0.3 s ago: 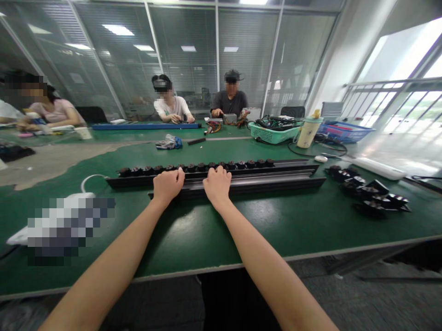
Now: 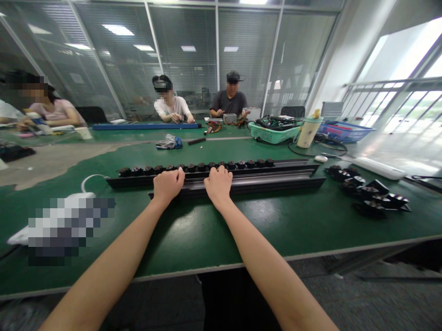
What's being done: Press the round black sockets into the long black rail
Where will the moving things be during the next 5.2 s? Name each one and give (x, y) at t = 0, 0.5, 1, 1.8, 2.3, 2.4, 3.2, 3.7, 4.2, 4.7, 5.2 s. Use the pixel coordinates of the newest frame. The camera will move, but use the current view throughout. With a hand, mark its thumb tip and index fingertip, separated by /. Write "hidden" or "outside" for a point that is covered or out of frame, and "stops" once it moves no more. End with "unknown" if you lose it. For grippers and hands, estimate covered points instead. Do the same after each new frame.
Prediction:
right hand: (211, 177)/(212, 175) (212, 177)/(213, 176) (214, 177)/(214, 175) (218, 177)/(217, 175) (215, 179)/(215, 179) (215, 179)/(215, 179) (221, 177)/(219, 179) (221, 178)/(220, 180) (222, 177)/(220, 180) (225, 176)/(223, 179) (226, 177)/(225, 179)

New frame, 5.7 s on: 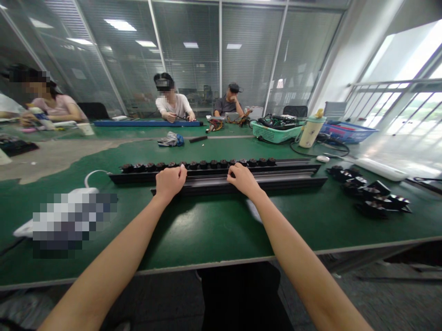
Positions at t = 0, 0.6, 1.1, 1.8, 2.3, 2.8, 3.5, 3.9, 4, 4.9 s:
right hand: (229, 175)/(228, 178) (232, 175)/(230, 177) (234, 175)/(232, 176) (236, 174)/(235, 174) (238, 174)/(236, 174) (241, 174)/(237, 175) (244, 174)/(241, 174) (246, 174)/(243, 174) (246, 174)/(243, 174) (249, 174)/(247, 172)

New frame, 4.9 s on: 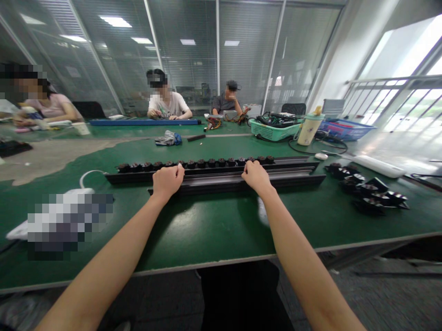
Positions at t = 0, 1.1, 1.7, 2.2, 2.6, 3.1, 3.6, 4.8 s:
right hand: (248, 172)/(245, 170) (250, 172)/(247, 171) (253, 173)/(253, 171) (255, 172)/(255, 169) (259, 171)/(258, 168) (260, 171)/(260, 168) (259, 171)/(260, 168) (265, 172)/(268, 167)

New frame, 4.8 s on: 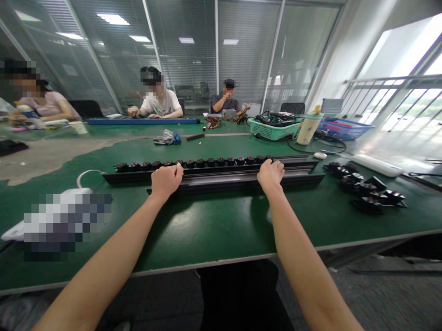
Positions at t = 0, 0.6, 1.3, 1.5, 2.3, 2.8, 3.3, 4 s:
right hand: (264, 172)/(268, 166) (268, 170)/(270, 166) (275, 168)/(275, 165) (274, 170)/(276, 166) (270, 171)/(269, 171) (270, 170)/(269, 169) stops

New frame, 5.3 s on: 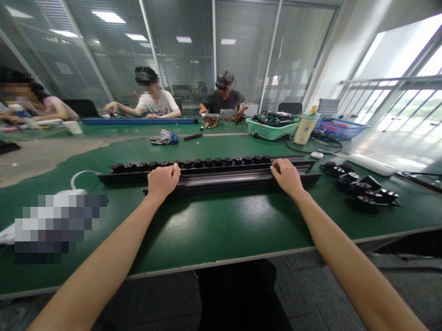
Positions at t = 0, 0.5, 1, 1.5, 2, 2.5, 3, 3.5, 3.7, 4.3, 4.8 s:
right hand: (272, 167)/(272, 169) (274, 167)/(273, 169) (276, 167)/(276, 168) (277, 167)/(277, 168) (277, 167)/(278, 167) (278, 167)/(278, 167) (278, 167)/(279, 168) (279, 167)/(280, 168) stops

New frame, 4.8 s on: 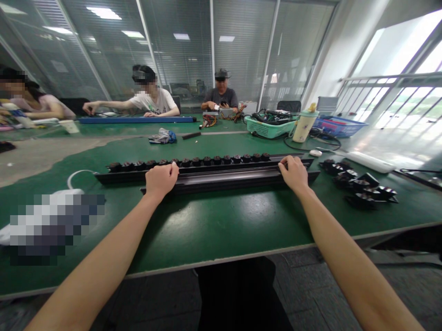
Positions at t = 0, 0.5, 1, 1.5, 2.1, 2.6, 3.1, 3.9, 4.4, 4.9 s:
right hand: (281, 164)/(280, 165) (281, 164)/(281, 165) (282, 164)/(282, 165) (283, 164)/(283, 164) (286, 164)/(285, 164) (286, 164)/(286, 164) (287, 163)/(286, 164) (289, 163)/(288, 164) stops

